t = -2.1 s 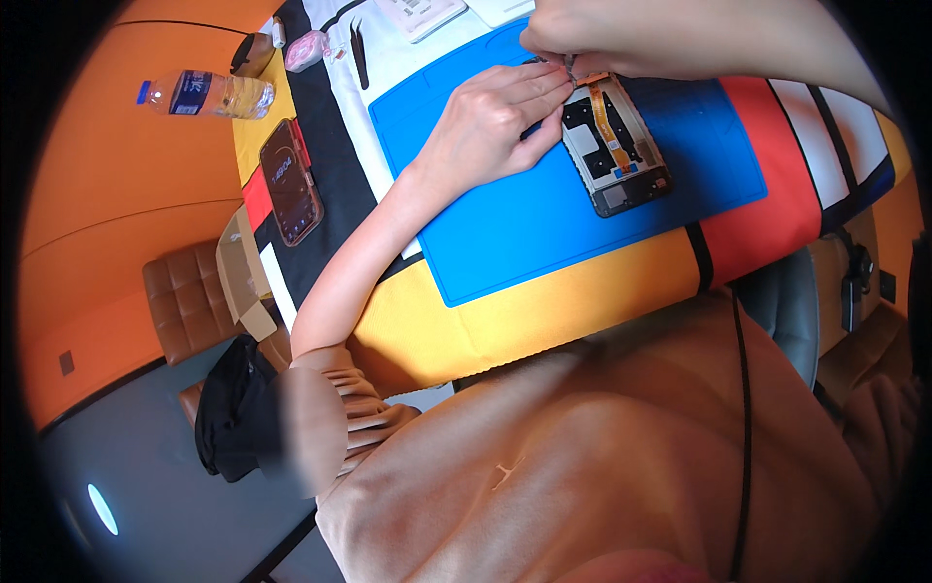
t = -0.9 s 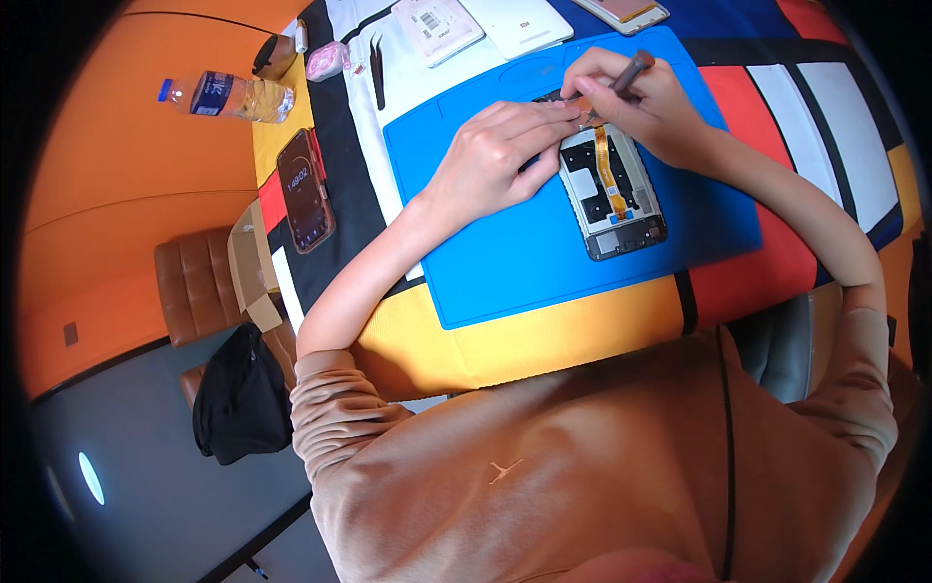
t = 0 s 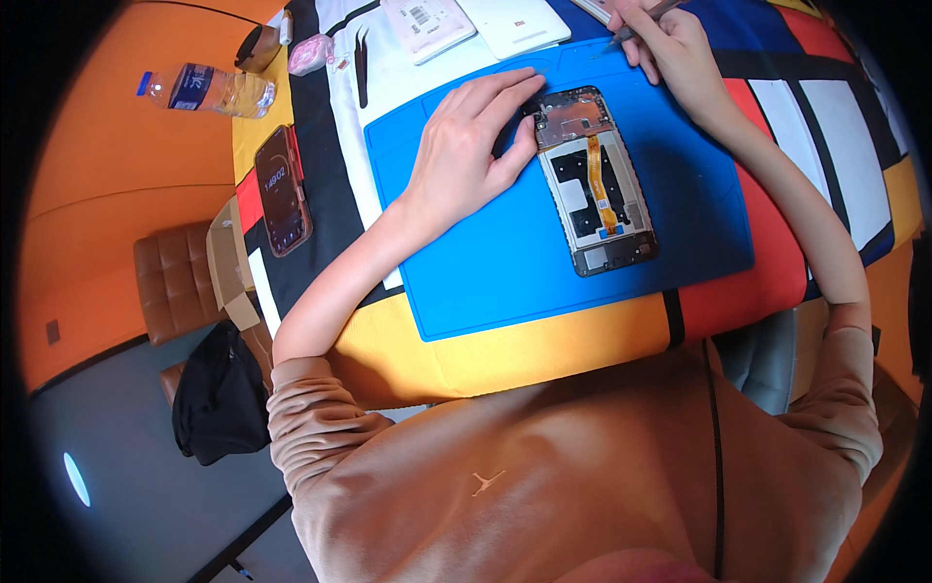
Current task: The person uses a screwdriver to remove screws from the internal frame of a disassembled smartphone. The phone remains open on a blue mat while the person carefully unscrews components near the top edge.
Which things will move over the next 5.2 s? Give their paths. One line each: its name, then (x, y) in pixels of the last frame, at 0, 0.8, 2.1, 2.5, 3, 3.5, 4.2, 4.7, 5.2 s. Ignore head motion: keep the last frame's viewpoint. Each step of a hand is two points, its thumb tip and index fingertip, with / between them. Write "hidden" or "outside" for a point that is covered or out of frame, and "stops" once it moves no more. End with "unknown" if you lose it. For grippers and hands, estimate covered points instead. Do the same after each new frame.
silver precision screwdriver: (641, 23) (644, 19) (583, 68) (591, 70) (597, 62) (595, 64) (581, 83) (563, 80) (562, 88)
left hand: (531, 124)/(542, 87) (514, 112)/(534, 92) (521, 98)/(533, 93) (520, 97)/(529, 92) (518, 95)/(527, 91) (516, 97)/(528, 93) (516, 97)/(524, 91) (518, 101)/(527, 97) (512, 104)/(526, 95)
right hand: (621, 2)/(614, 32) (625, 11)/(609, 28) (547, 44)/(572, 85) (562, 45)/(585, 82) (568, 35)/(580, 68) (567, 40)/(581, 74) (552, 96)/(556, 105) (555, 106)/(523, 50) (548, 116)/(531, 76)

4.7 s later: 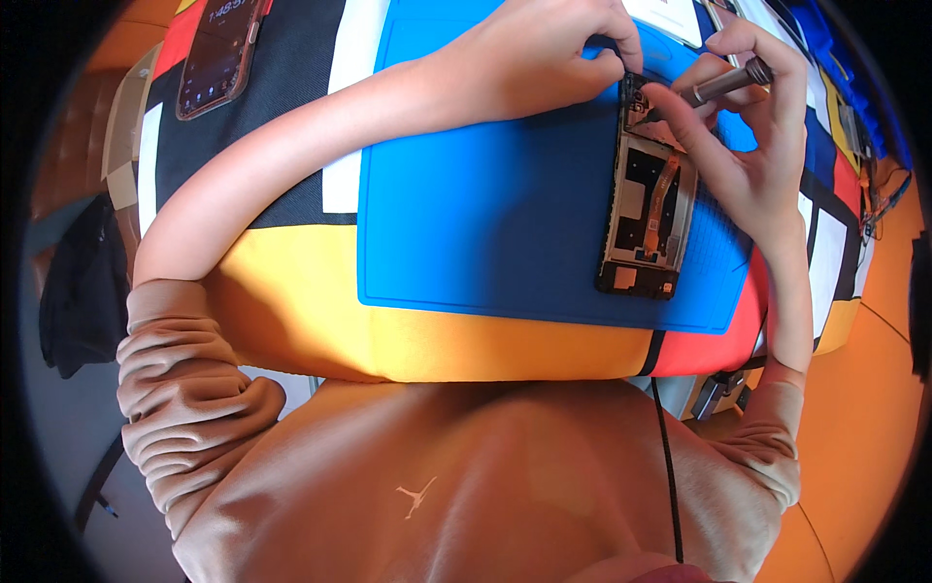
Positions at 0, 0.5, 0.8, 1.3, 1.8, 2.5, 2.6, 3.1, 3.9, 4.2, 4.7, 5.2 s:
silver precision screwdriver: (706, 92) (699, 97) (712, 98) (701, 100) (708, 98) (708, 103) (708, 103) (700, 104) (701, 102) (699, 102) (692, 105) (701, 73)
left hand: (613, 62)/(623, 64) (606, 60)/(623, 62) (600, 61)/(618, 63) (605, 60)/(623, 65) (605, 62)/(619, 64) (604, 61)/(621, 62) (605, 61)/(621, 61) (608, 62)/(623, 60) (619, 60)/(634, 61) (619, 61)/(627, 64) (619, 64)/(624, 60) (587, 56)/(605, 64)
right hand: (662, 98)/(707, 42) (647, 102)/(693, 67) (657, 96)/(711, 69) (654, 96)/(702, 72) (659, 96)/(713, 72) (693, 87)/(734, 71) (689, 86)/(729, 72) (678, 89)/(716, 76) (687, 96)/(724, 110) (688, 78)/(731, 99) (672, 79)/(710, 101) (686, 59)/(714, 45)

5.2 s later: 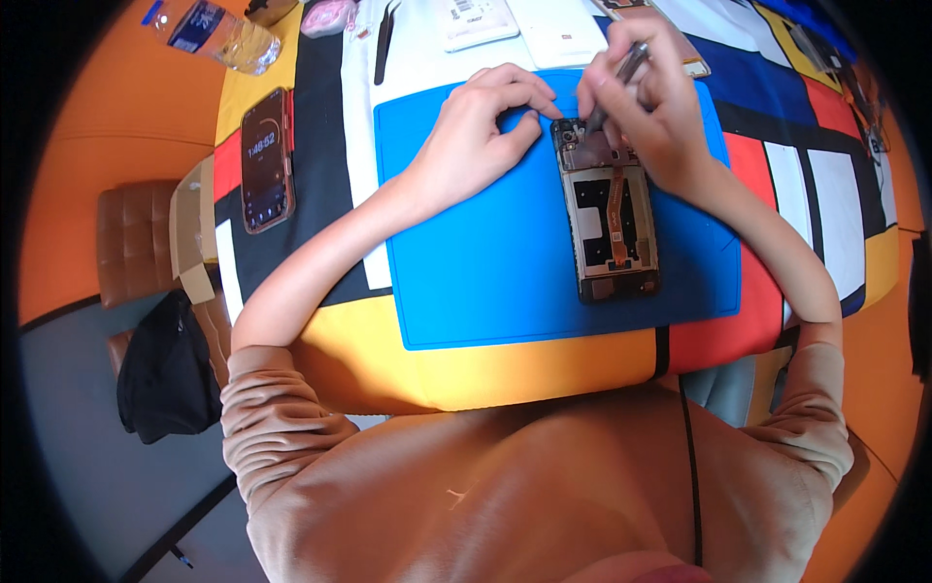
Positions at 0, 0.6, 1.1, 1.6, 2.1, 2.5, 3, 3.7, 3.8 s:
silver precision screwdriver: (615, 87) (648, 37) (627, 75) (620, 77) (619, 79) (629, 71) (607, 81) (603, 88) (602, 88)
left hand: (531, 115)/(550, 115) (526, 117)/(549, 118) (549, 133)/(556, 114) (557, 138)/(554, 121) (556, 137)/(554, 119) (537, 115)/(554, 112) (530, 119)/(552, 123) stops
right hand: (597, 83)/(614, 56) (640, 14)/(642, 7) (616, 51)/(631, 39) (608, 55)/(625, 41) (609, 57)/(624, 43) (619, 44)/(633, 29) (588, 68)/(598, 42) (583, 71)/(592, 54) (583, 72)/(592, 55)

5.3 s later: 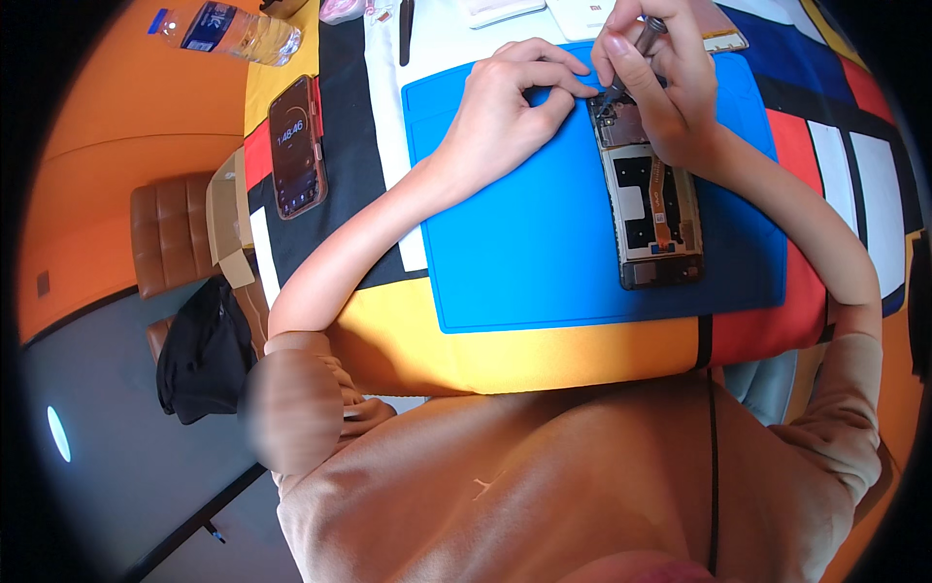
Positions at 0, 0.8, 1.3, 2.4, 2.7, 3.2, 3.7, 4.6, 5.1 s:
silver precision screwdriver: (629, 64) (623, 69) (595, 52) (594, 43) (591, 54) (598, 39) (600, 53) (670, 21) (666, 19)
left hand: (565, 90)/(589, 95) (566, 90)/(585, 94) (568, 90)/(584, 93) (567, 92)/(582, 91) (561, 95)/(578, 93) (563, 93)/(580, 94) (552, 98)/(571, 92) (551, 96)/(579, 93) (552, 96)/(579, 94)
right hand: (607, 50)/(610, 35) (592, 60)/(591, 46) (563, 68)/(579, 47) (567, 64)/(570, 46) (575, 67)/(573, 51) (570, 69)/(572, 36) (561, 52)/(572, 35) outside outside

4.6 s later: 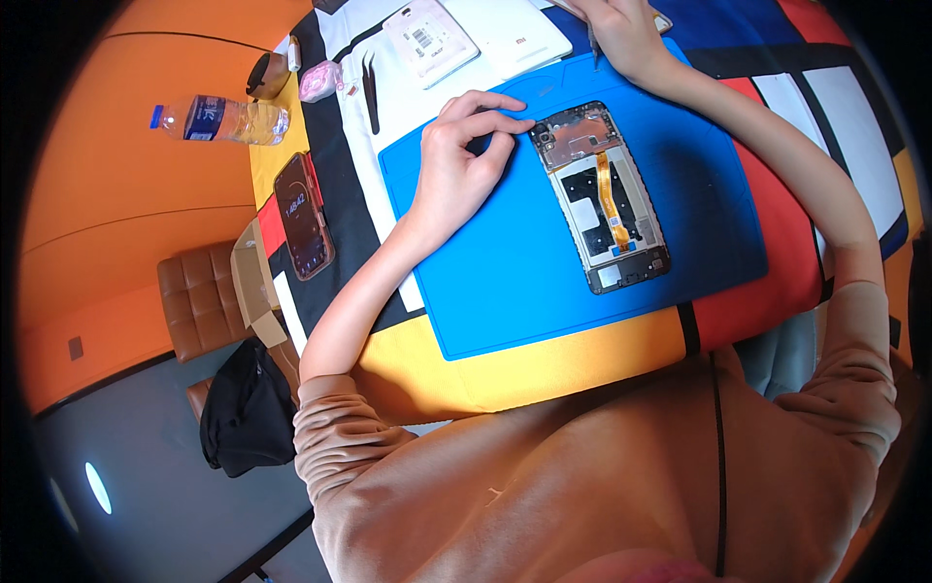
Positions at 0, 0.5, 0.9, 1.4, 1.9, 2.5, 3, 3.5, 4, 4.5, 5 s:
silver precision screwdriver: (593, 29) (590, 29) (555, 55) (549, 61) (550, 64) (548, 66) (546, 67) (549, 65) stops
left hand: (505, 134)/(529, 125) (506, 134)/(530, 125) (515, 129)/(523, 112) (537, 127)/(528, 120) stops
right hand: outside outside (532, 19)/(538, 13) (530, 27)/(536, 17) (529, 32)/(535, 23) (527, 33)/(535, 25) (524, 40)/(531, 28) (525, 41)/(532, 31) (526, 44)/(535, 36) (533, 38)/(541, 30) (533, 34)/(542, 27)

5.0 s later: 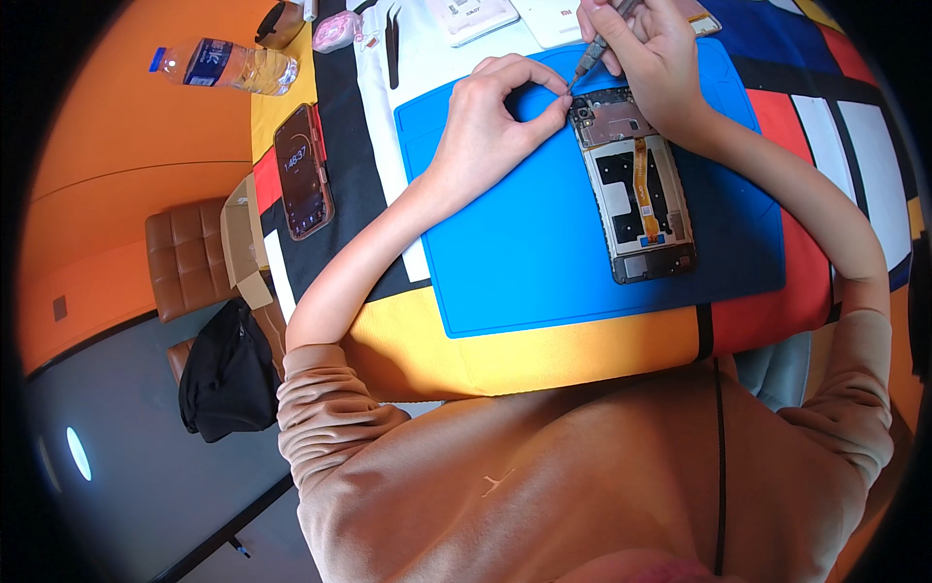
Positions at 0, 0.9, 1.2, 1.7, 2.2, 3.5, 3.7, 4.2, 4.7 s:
silver precision screwdriver: (601, 41) (609, 43) (608, 44) (607, 55) (573, 30) (585, 33) stops
right hand: (584, 7)/(594, 2) (589, 4)/outside (590, 7)/(594, 2) (589, 26)/(592, 27) (554, 40)/(545, 7) (552, 42)/(535, 10) (547, 40)/(529, 1) (562, 51)/(550, 15) (568, 46)/(562, 18)

